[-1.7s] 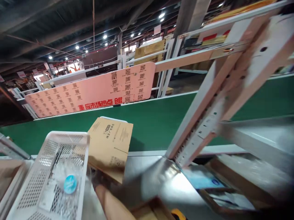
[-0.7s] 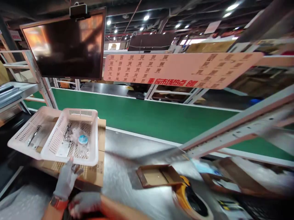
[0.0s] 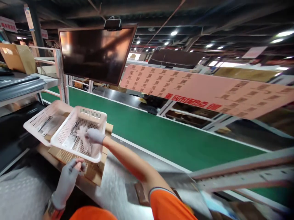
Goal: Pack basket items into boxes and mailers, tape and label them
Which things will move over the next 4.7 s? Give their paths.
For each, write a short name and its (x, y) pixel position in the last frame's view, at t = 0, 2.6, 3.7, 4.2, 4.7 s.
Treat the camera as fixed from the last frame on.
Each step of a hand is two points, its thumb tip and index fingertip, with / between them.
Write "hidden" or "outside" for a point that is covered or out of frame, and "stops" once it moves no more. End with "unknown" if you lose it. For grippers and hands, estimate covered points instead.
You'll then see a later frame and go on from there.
clear bubble wrap bag: (85, 138) (61, 142) (83, 134) (81, 138) (79, 142)
left hand: (81, 160)/(83, 162) (43, 141)/(44, 140) (85, 138)/(88, 139) unknown
right hand: (89, 139)/(88, 140) (87, 119)/(87, 120) (86, 137)/(88, 134) (97, 123)/(94, 120) unknown

